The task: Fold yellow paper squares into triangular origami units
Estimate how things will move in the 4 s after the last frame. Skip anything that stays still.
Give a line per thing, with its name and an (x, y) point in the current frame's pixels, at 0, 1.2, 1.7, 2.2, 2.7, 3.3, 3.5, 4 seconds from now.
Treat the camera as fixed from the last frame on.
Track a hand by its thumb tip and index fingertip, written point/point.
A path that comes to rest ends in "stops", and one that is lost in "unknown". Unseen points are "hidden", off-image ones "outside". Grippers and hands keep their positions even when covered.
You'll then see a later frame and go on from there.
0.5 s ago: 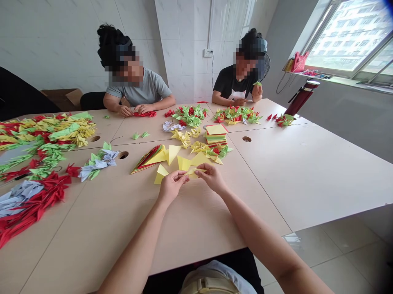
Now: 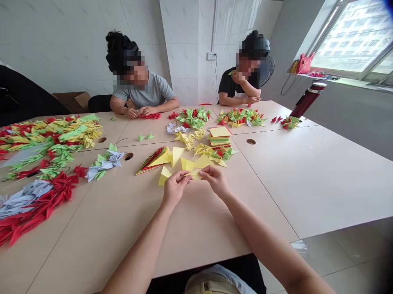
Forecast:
folded yellow origami paper: (195, 174) (199, 204) (197, 211) (196, 211) (194, 210) (198, 209) (199, 209) (204, 211)
left hand: (191, 176)/(190, 172) (200, 216)/(206, 210) (216, 254)/(210, 222) (217, 255)/(210, 221) (217, 257)/(205, 215) (218, 254)/(204, 214) (219, 254)/(205, 213) (218, 254)/(206, 206)
right hand: (200, 173)/(201, 175) (202, 197)/(197, 198) (202, 206)/(196, 204) (202, 205)/(201, 208) (202, 204)/(200, 207) (206, 210)/(199, 206) (205, 227)/(201, 205) (204, 241)/(207, 206)

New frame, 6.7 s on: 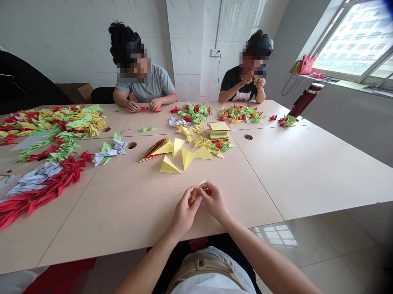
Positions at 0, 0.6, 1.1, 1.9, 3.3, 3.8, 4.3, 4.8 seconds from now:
left hand: (201, 197)/(201, 186) (192, 187)/(192, 184) (192, 187)/(194, 185) (215, 226)/(210, 199) (207, 226)/(204, 200) stops
right hand: (198, 189)/(198, 194) (198, 179)/(199, 183) (200, 179)/(194, 180) (207, 186)/(203, 186) (203, 211)/(200, 195) (204, 191)/(203, 190) (205, 188)/(203, 190) (205, 188)/(204, 191)

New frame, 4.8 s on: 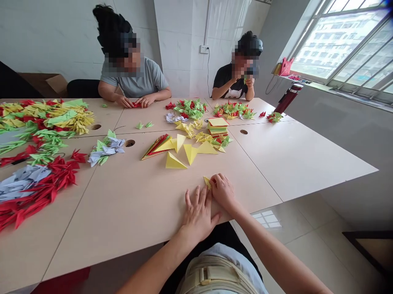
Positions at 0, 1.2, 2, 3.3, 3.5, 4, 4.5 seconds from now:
left hand: (220, 212)/(213, 190) (221, 212)/(214, 187) (210, 202)/(213, 180) (215, 197)/(207, 181) (217, 200)/(207, 180) (214, 201)/(206, 184) (208, 200)/(207, 186)
right hand: (213, 180)/(211, 183) (220, 193)/(212, 185) (218, 211)/(213, 188) (215, 196)/(207, 184) (217, 201)/(211, 184) (227, 190)/(223, 183) (212, 182)/(210, 185)

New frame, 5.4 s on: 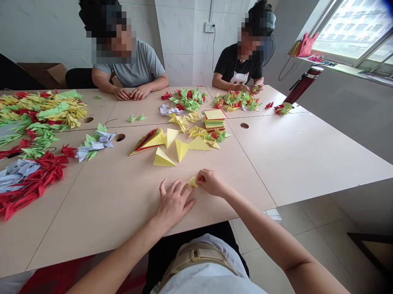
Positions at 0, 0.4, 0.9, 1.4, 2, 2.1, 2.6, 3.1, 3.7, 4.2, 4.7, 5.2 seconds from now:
left hand: (193, 199)/(195, 188) (194, 199)/(193, 188) (194, 199)/(196, 187) (192, 196)/(195, 188) (191, 185)/(195, 187) (192, 186)/(196, 188) (192, 191)/(196, 191) (192, 192)/(197, 192) (192, 192)/(197, 190) (192, 192)/(198, 191) (191, 192)/(199, 189) (190, 195)/(198, 192)
right hand: (201, 182)/(199, 183) (200, 183)/(200, 185) (200, 182)/(199, 184) (210, 183)/(207, 184) (201, 187)/(198, 189) (200, 187)/(198, 189) (198, 183)/(199, 185) (200, 183)/(199, 184) (199, 185)/(200, 185) (202, 185)/(200, 182) (197, 185)/(199, 184) (204, 183)/(202, 176)

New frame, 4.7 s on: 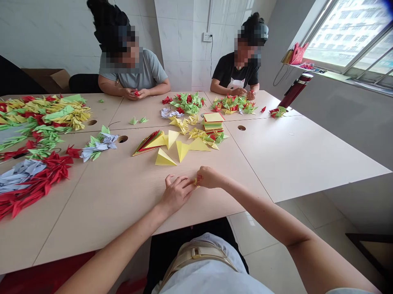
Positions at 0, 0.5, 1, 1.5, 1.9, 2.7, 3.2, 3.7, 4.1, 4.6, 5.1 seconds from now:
left hand: (192, 190)/(199, 187) (191, 192)/(198, 189) (190, 190)/(194, 186) (192, 191)/(197, 186) (194, 190)/(198, 189) (193, 191)/(200, 189) (191, 189)/(196, 185) (190, 182)/(189, 183) (191, 185)/(195, 184) stops
right hand: (197, 183)/(199, 183) (204, 181)/(202, 175) (199, 189)/(204, 188) (203, 180)/(200, 182) (202, 182)/(200, 185) (201, 182)/(200, 183) (203, 183)/(200, 178) (203, 183)/(198, 177) (200, 182)/(196, 183) (200, 183)/(198, 185) (199, 182)/(199, 184)

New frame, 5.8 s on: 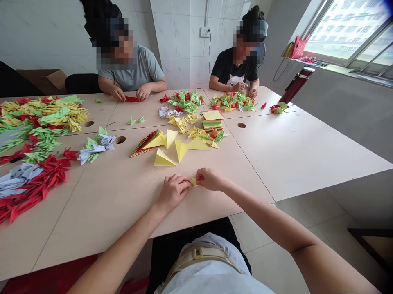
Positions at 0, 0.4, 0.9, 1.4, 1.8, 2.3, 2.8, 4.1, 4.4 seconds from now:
left hand: (188, 187)/(192, 188) (191, 187)/(193, 189) (188, 189)/(194, 189) (193, 183)/(194, 180) (191, 180)/(194, 180) (188, 184)/(190, 187) (189, 184)/(193, 185) (188, 184)/(191, 188) (185, 182)/(188, 186)
right hand: (200, 182)/(199, 182) (200, 184)/(200, 183) (205, 182)/(201, 181) (200, 194)/(194, 196) (197, 182)/(195, 185) (195, 179)/(196, 181) (196, 179)/(196, 181) (199, 181)/(195, 182) (195, 182)/(193, 182)

